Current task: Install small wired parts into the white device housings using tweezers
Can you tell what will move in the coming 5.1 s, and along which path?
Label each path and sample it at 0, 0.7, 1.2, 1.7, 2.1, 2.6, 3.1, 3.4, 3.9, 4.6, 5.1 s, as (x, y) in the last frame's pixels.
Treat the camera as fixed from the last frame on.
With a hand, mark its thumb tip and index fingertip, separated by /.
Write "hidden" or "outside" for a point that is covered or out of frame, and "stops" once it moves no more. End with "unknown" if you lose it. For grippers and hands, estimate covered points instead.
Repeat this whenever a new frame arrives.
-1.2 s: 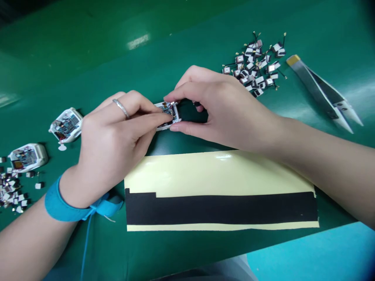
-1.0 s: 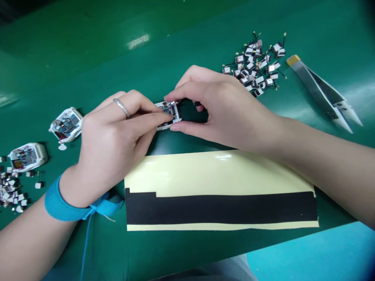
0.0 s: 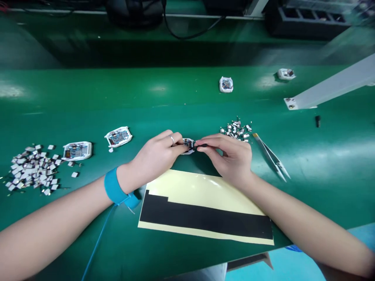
white device housing with circuit board: (187, 146) (187, 147) (188, 149) (187, 151) (187, 147) (191, 150) (193, 157) (195, 152) (196, 150) (190, 156) (84, 116)
white device housing with circuit board: (226, 84) (226, 84) (226, 84) (226, 84) (226, 84) (226, 84) (226, 84) (226, 84) (226, 84) (226, 84) (186, 90)
left hand: (184, 148)/(188, 150) (184, 148)/(191, 146) (181, 146)/(183, 146) (177, 158)/(192, 129) (184, 157)/(193, 122) (187, 164)/(194, 126) (193, 172)/(198, 134) (192, 169)/(193, 137) (195, 170)/(186, 138) (186, 180)/(177, 147) (71, 118)/(58, 101)
right hand: (199, 149)/(195, 148) (195, 150)/(189, 151) (193, 146)/(187, 148) (202, 139)/(198, 141) (192, 147)/(191, 148) (198, 152)/(197, 153) (201, 153)/(195, 152) (210, 148)/(196, 148) (199, 146)/(200, 149) (183, 155)/(195, 158) (198, 84)/(177, 83)

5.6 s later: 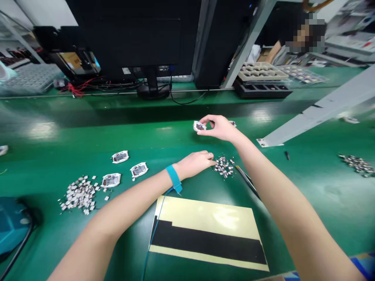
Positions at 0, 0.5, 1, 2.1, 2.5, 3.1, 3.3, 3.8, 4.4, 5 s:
white device housing with circuit board: (200, 126) (200, 179) (189, 178) (185, 181) (187, 184) (190, 186) (191, 186) (192, 187) (193, 187) (186, 185)
left hand: (209, 164)/(215, 166) (193, 163)/(196, 163) (182, 199)/(185, 200) (182, 185)/(185, 185) (184, 185)/(184, 186) (185, 186)/(187, 187) (185, 186)/(184, 188) (185, 186)/(186, 189) (186, 187)/(185, 189) (184, 186)/(185, 186)
right hand: (197, 133)/(199, 125) (200, 187)/(200, 175) (193, 179)/(195, 181) (185, 191)/(184, 177) (186, 192)/(185, 178) (187, 192)/(186, 179) (186, 192)/(186, 178) (187, 192)/(186, 177) (188, 192)/(186, 178) (194, 185)/(193, 185)

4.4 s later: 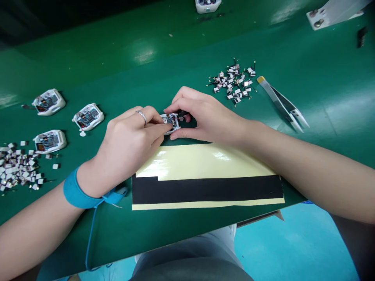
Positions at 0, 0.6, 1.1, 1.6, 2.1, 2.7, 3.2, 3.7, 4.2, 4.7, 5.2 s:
white device housing with circuit board: (170, 123) (171, 124) (171, 124) (171, 124) (159, 123) (157, 122) (146, 115) (155, 121) (161, 127) (160, 129) (162, 132)
small black pressing tool: hidden (177, 117) (174, 121) (174, 107) hidden hidden hidden hidden hidden hidden hidden
left hand: (165, 130)/(167, 134) (162, 128)/(166, 130) (162, 129)/(163, 134) (165, 132)/(168, 133) (154, 132)/(156, 79) (159, 137)/(143, 74) (151, 130)/(119, 65) (157, 137)/(131, 83) (164, 142)/(145, 100) (164, 142)/(144, 100) (163, 145)/(145, 106)
right hand: (170, 137)/(165, 116) (176, 121)/(174, 121) (174, 123)/(172, 130) (175, 110)/(181, 106) (159, 124)/(165, 121) (150, 107)/(158, 117) (133, 103)/(127, 101) (145, 110)/(157, 114) (155, 120)/(165, 119) (148, 113)/(163, 118) (158, 115)/(153, 122)

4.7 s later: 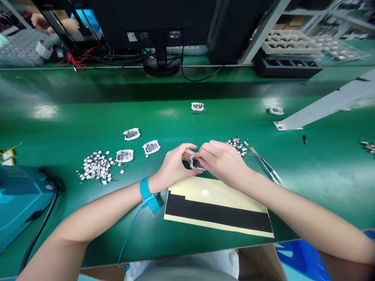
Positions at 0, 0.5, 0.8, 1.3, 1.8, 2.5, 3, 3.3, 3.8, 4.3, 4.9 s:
white device housing with circuit board: (197, 163) (198, 165) (165, 163) (150, 157) stops
white device housing with circuit board: (197, 106) (197, 106) (197, 106) (217, 103) (234, 155) (211, 159) (212, 160) (217, 167) (222, 167) (212, 160) (215, 162)
left hand: (203, 171)/(198, 150) (202, 173)/(196, 151) (169, 167)/(167, 156) (210, 149)/(214, 150) (212, 147)/(214, 147) (196, 157)/(199, 158) (206, 152)/(209, 154) (207, 164)/(211, 165) (209, 167)/(211, 165) (202, 165)/(203, 166) (205, 166)/(205, 165)
right hand: (199, 156)/(203, 159) (203, 158)/(197, 159) (220, 120)/(214, 112) (210, 113)/(212, 107) (226, 166)/(227, 157) (213, 163)/(206, 163) (210, 165)/(210, 165) (221, 171)/(220, 172) (216, 178)/(216, 162) (206, 170)/(206, 152) (206, 168)/(206, 155)

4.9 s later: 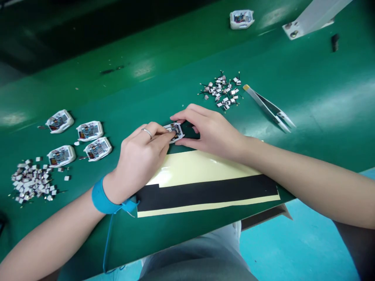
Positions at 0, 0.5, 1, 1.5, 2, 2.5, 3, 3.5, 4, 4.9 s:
right hand: (177, 141)/(173, 121) (177, 141)/(175, 124) (176, 140)/(175, 125) (176, 142)/(175, 126) (178, 142)/(176, 126) (178, 143)/(175, 127) (178, 142)/(176, 128) (179, 142)/(176, 127) (179, 137)/(176, 126) (180, 135)/(178, 137)

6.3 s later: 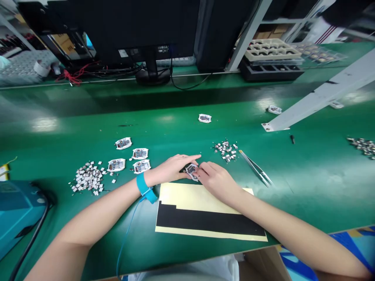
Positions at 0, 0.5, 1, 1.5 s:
white device housing with circuit board: (193, 171) (194, 167) (194, 165) (190, 164)
left hand: (193, 176)/(204, 157) (195, 176)/(196, 147) (196, 174)/(194, 147) (197, 175)/(189, 146)
right hand: (198, 172)/(199, 176) (199, 162)/(202, 166) (202, 158)/(193, 157) (193, 159)/(195, 162)

